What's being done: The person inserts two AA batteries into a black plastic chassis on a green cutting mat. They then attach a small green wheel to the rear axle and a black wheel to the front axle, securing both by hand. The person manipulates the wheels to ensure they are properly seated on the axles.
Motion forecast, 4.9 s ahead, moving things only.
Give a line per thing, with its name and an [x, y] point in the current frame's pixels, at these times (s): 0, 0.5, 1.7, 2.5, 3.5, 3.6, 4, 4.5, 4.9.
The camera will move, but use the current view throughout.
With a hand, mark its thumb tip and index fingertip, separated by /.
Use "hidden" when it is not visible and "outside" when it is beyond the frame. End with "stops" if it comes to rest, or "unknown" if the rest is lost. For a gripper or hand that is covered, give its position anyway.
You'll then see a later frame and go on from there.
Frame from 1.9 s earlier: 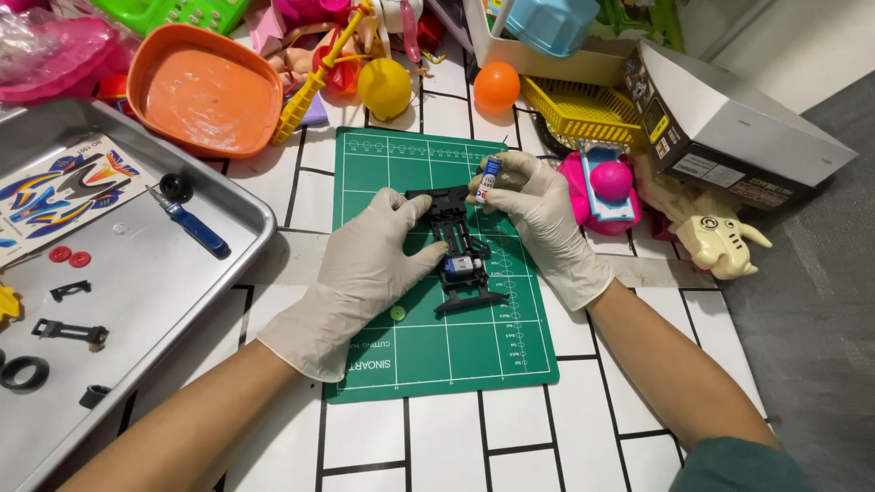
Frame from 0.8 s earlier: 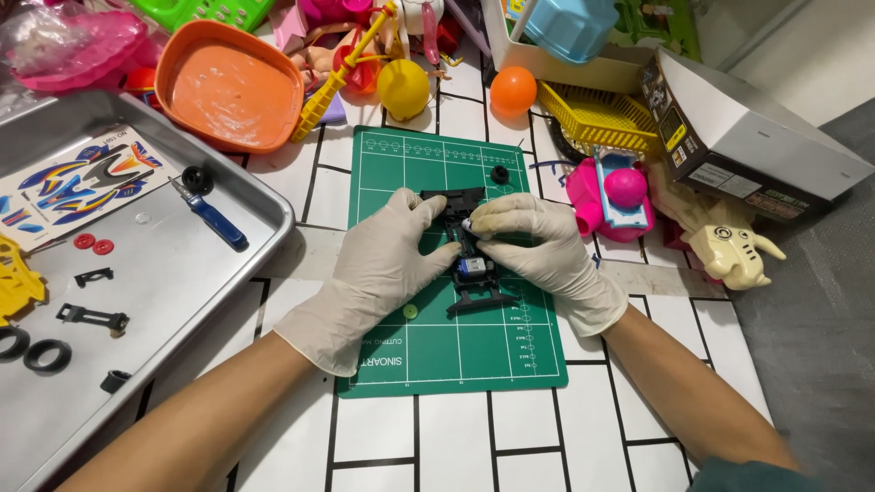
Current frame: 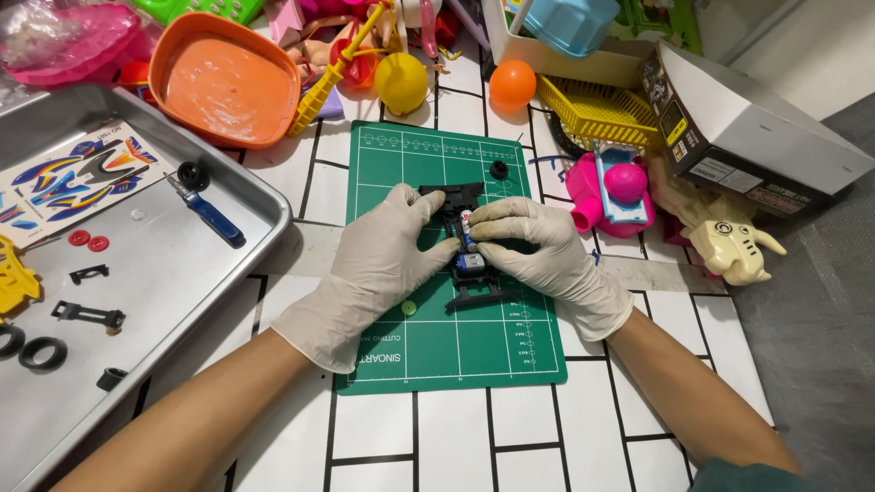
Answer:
blue and white AA battery: hidden hidden hidden hidden hidden hidden [393, 207] [425, 194] [457, 177]
left hand: [453, 246]/[444, 196] [452, 246]/[443, 196] [449, 242]/[458, 237] [444, 242]/[460, 251] [426, 209]/[448, 168] [399, 194]/[428, 147] [393, 177]/[399, 128] [405, 167]/[415, 125] [408, 187]/[425, 155]
right hand: [470, 243]/[469, 233] [472, 240]/[471, 223] [471, 230]/[474, 228] [475, 233]/[476, 229] [503, 219]/[479, 227] [506, 205]/[486, 212] [410, 232]/[416, 202] [423, 216]/[424, 174] [465, 172]/[472, 142]

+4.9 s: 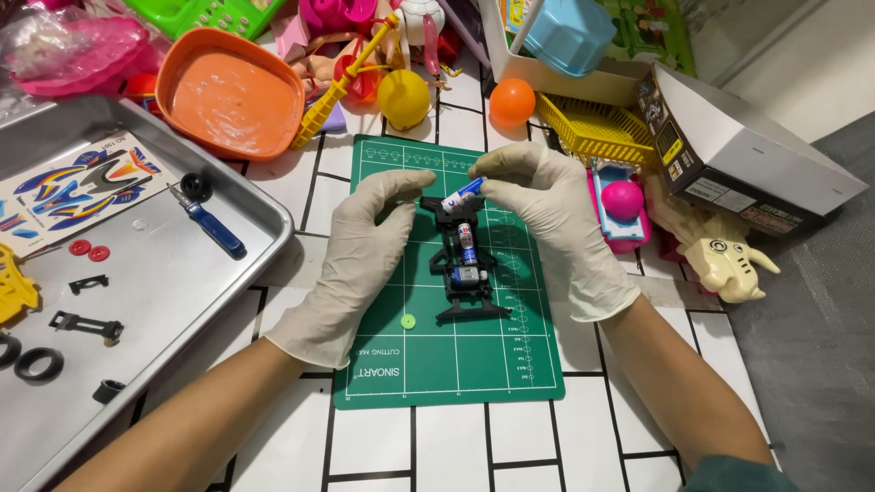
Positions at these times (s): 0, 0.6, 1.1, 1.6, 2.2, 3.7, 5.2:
blue and white AA battery: [462, 194] [460, 232] [454, 244] [453, 247] [455, 248] [460, 217] [454, 240]
left hand: [413, 203]/[431, 172] [436, 234]/[444, 207] [440, 242]/[445, 208] stops
right hand: [470, 189]/[477, 160] [457, 212]/[459, 198] [457, 227]/[449, 212] [456, 261]/[442, 219] [453, 261]/[442, 228] [464, 236]/[459, 204] [470, 256]/[450, 248]

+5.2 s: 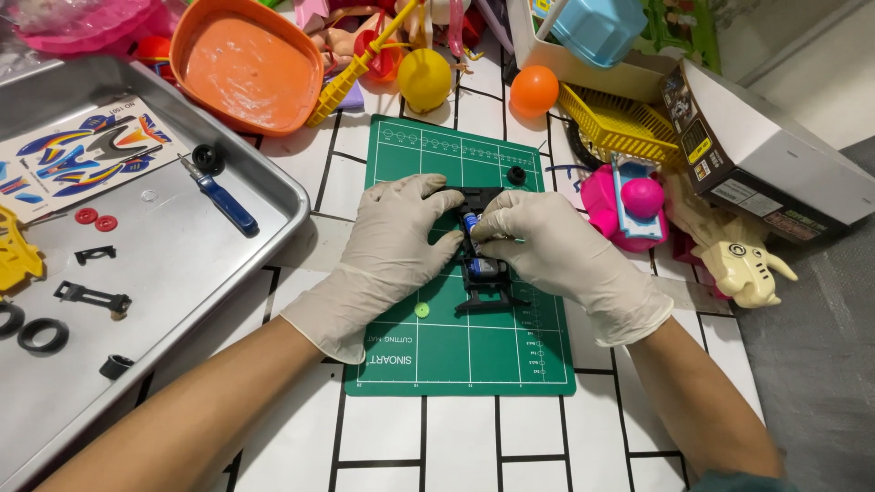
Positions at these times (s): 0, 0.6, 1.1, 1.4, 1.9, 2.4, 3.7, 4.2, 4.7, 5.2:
left hand: [459, 235]/[465, 198] [474, 303]/[460, 247] [478, 307]/[469, 244] [479, 308]/[469, 241] unknown
right hand: [488, 249]/[469, 240] [485, 246]/[479, 239] [484, 254]/[488, 239] [484, 257]/[486, 241] [484, 258]/[486, 241] [484, 258]/[487, 243] [482, 257]/[485, 241] [489, 257]/[485, 244] [514, 228]/[509, 209] [506, 250]/[504, 231]

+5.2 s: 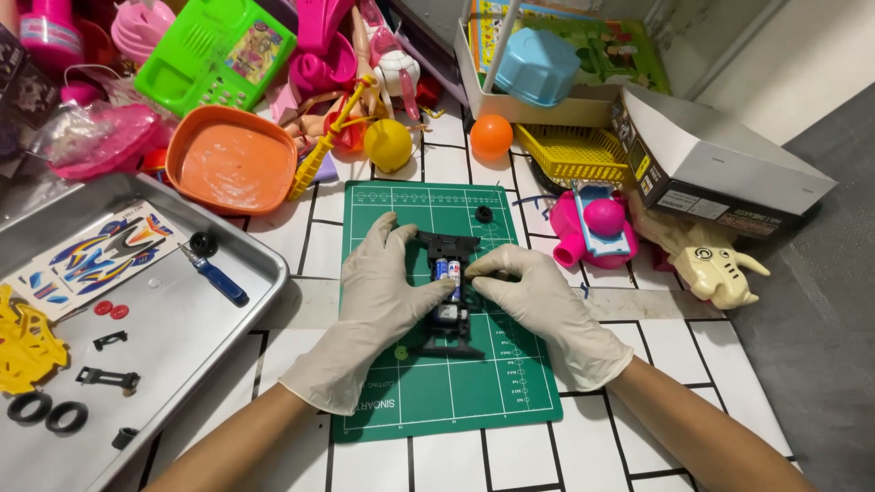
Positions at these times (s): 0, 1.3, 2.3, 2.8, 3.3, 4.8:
black plastic toy car chassis: [447, 295] [469, 312] [473, 312] [466, 305] [460, 298] [461, 307]
blue and white AA battery: [454, 279] [478, 302] [480, 304] [474, 296] [468, 287] [468, 295]
blue and white AA battery: [442, 276] [465, 300] [468, 301] [460, 294] [453, 287] [453, 294]
left hand: [454, 285]/[413, 227] [486, 317]/[440, 237] [491, 316]/[449, 251] [482, 309]/[441, 249] [475, 303]/[437, 247] [480, 303]/[448, 254]
right hand: [470, 284]/[466, 267] [470, 274]/[471, 247] [472, 270]/[481, 262] [490, 259]/[482, 252] [470, 273]/[462, 240] [471, 271]/[475, 256]

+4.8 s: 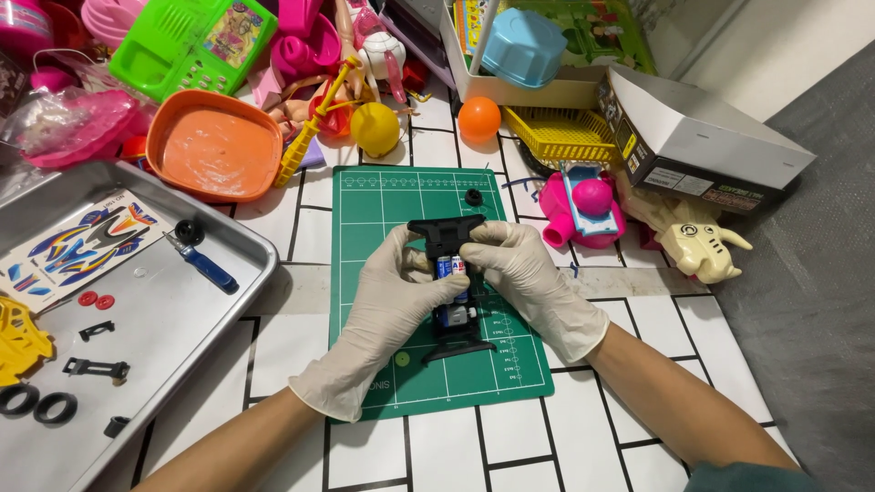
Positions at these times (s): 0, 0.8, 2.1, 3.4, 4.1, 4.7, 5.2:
black plastic toy car chassis: [453, 287] [454, 286] [456, 283] [448, 279] [442, 274] [434, 275] [432, 273]
blue and white AA battery: [459, 276] [461, 277] [464, 275] [457, 270] [450, 263] [439, 259] [437, 258]
blue and white AA battery: [444, 275] [446, 275] [449, 273] [443, 268] [435, 261] [425, 257] [423, 256]
left hand: [471, 281]/[438, 235] [471, 281]/[440, 237] [476, 283]/[441, 233] [472, 267]/[445, 231] [466, 262]/[439, 233] [442, 259]/[388, 208] [443, 260]/[384, 192]
right hand: [462, 252]/[465, 238] [459, 248]/[463, 234] [465, 253]/[460, 230] [465, 243]/[464, 228] [458, 242]/[454, 212] [446, 256]/[458, 191] [448, 257]/[451, 202]

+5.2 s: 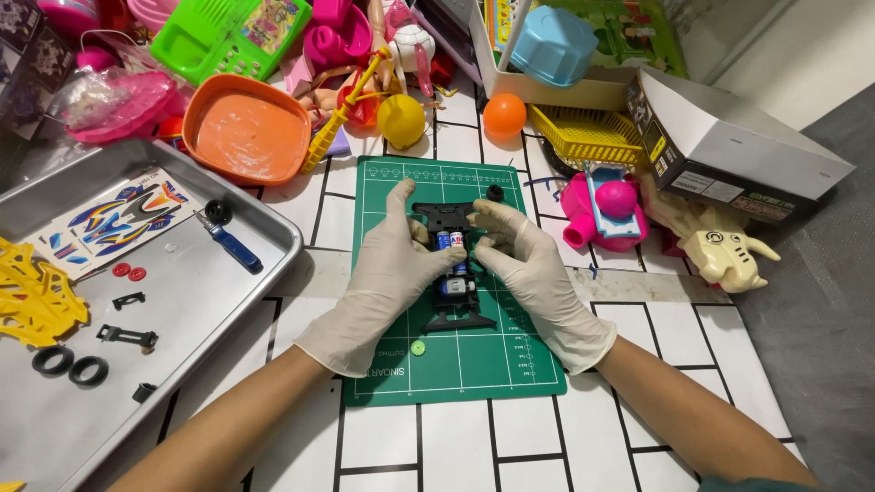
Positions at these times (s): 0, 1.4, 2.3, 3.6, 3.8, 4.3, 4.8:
small light green gear wheel: [417, 347] [417, 347] hidden hidden hidden [470, 290] [477, 285]
left hand: [464, 254]/[409, 184] [333, 167]/[308, 167] [404, 341]/[408, 338] [408, 325]/[425, 317] [426, 318]/[437, 317] [464, 293]/[481, 276] [466, 281]/[483, 269]
right hand: [470, 251]/[475, 197] [517, 175]/[518, 133] [474, 188]/[473, 183] [516, 299]/[501, 293] [525, 295]/[513, 290] [512, 288]/[503, 287] [516, 282]/[507, 284]

